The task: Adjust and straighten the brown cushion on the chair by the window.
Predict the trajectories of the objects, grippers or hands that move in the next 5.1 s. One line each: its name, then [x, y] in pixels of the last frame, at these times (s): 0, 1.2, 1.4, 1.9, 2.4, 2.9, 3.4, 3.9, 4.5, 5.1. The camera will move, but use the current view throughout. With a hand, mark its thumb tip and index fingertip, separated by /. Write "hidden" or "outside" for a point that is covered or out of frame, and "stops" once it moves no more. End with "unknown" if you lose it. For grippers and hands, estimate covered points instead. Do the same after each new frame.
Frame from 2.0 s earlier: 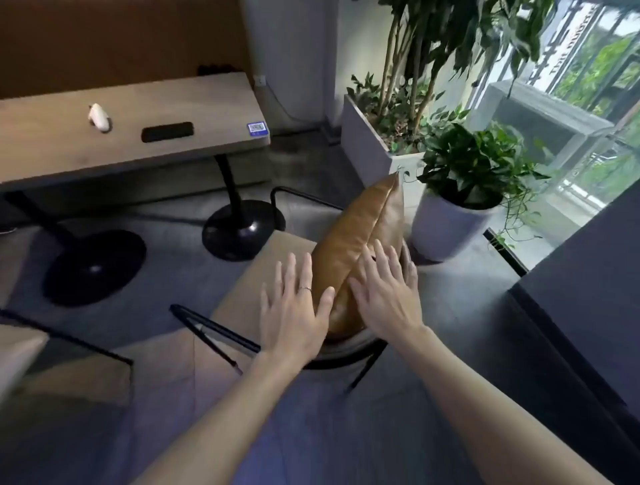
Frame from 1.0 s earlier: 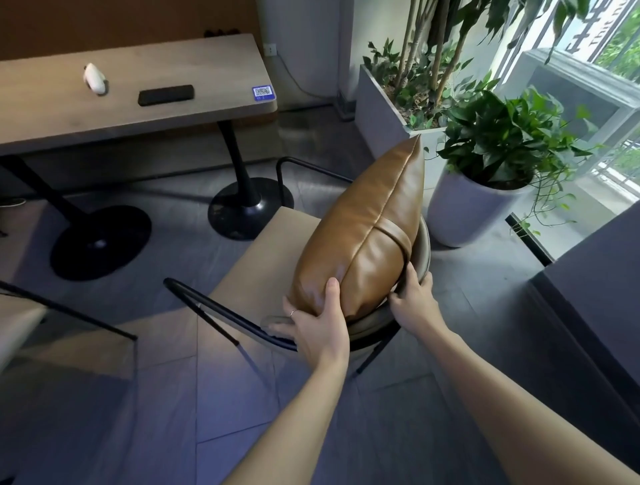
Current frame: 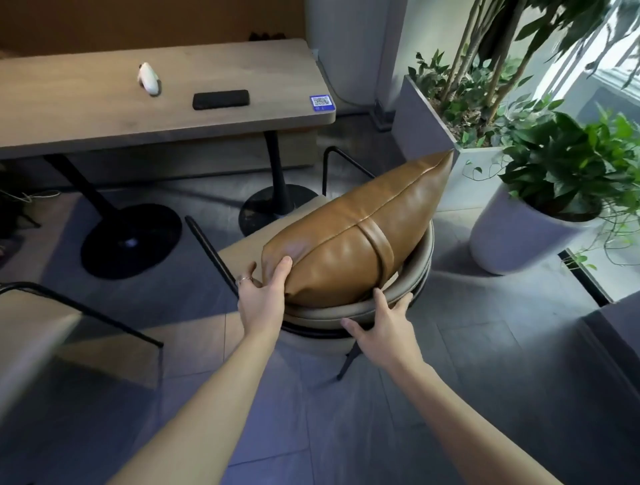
brown leather cushion: [355, 238] [343, 235] [349, 227] [330, 213] [301, 208] [300, 210] [278, 213] [254, 209] [251, 211] [228, 220]
beige chair with black metal frame: [315, 295] [307, 294] [308, 291] [297, 276] [279, 262] [290, 266] [284, 266] [262, 263] [264, 269] [262, 278]
left hand: [285, 256]/[255, 262] [269, 255]/[248, 261] [273, 249]/[259, 254] [243, 218]/[236, 223] [204, 189]/[194, 194] [226, 197]/[224, 231] [212, 186]/[204, 215] [187, 176]/[182, 204] [252, 167]/[214, 114] [323, 190]/[300, 137]
right hand: [344, 317]/[377, 289] [328, 314]/[358, 289] [330, 303]/[359, 281] [292, 276]/[324, 266] [248, 258]/[285, 256] [337, 228]/[366, 225] [315, 229]/[341, 232] [289, 223]/[321, 227] [302, 214]/[342, 202] [319, 207]/[339, 197]

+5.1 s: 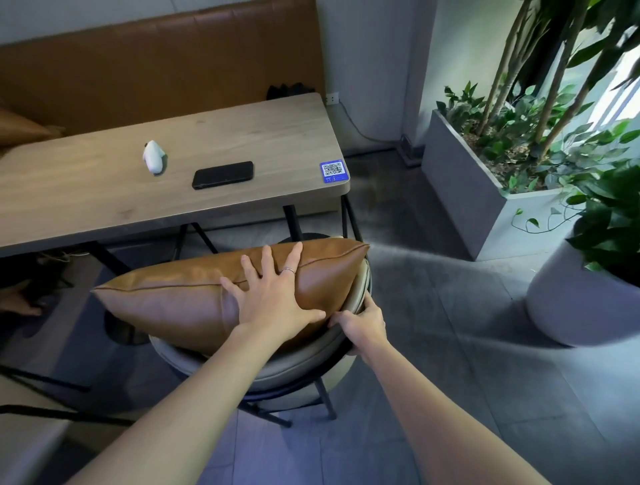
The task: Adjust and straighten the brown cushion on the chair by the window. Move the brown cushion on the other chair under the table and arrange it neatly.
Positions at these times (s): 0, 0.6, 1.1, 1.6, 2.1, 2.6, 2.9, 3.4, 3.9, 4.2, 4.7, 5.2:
brown leather cushion: [235, 297] [228, 298] [237, 293] [283, 277] [291, 268] stops
beige chair with black metal frame: [275, 360] [275, 362] [277, 356] [283, 316] stops
brown leather cushion: hidden hidden hidden outside outside outside outside outside outside outside outside [26, 404]
beige chair with black metal frame: [28, 430] [28, 430] [28, 430] [28, 430] [28, 430] [28, 430] [28, 430] outside outside outside outside outside
left hand: [327, 307]/[296, 239] [329, 307]/[297, 241] [309, 306]/[290, 250] outside unknown
right hand: [325, 321]/[354, 292] [327, 322]/[356, 292] [328, 324]/[353, 315] [132, 350]/[175, 333] unknown

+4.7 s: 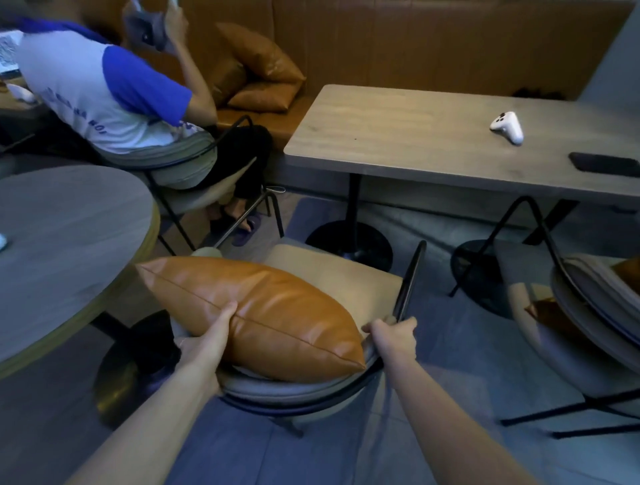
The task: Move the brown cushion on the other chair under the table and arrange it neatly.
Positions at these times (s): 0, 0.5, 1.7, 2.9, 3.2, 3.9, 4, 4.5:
brown leather cushion: [255, 318] [311, 304] [351, 276] [377, 270] [390, 276] [387, 282] [389, 279] [396, 289]
beige chair with black metal frame: [305, 335] [326, 354] [339, 327] [365, 319] [371, 324] [370, 331] [372, 329] [377, 337]
left hand: [241, 296]/[188, 328] [315, 284]/[264, 321] [263, 226]/[257, 241] [283, 228]/[273, 241] [288, 226]/[280, 238] [276, 234]/[269, 246] [278, 233]/[270, 244] [280, 241]/[272, 251]
right hand: [368, 326]/[404, 322] [420, 300]/[441, 295] [360, 303]/[395, 301] [287, 294]/[300, 296] [295, 293]/[306, 286] [289, 295]/[298, 289] [291, 294]/[300, 290] [294, 306]/[301, 300]

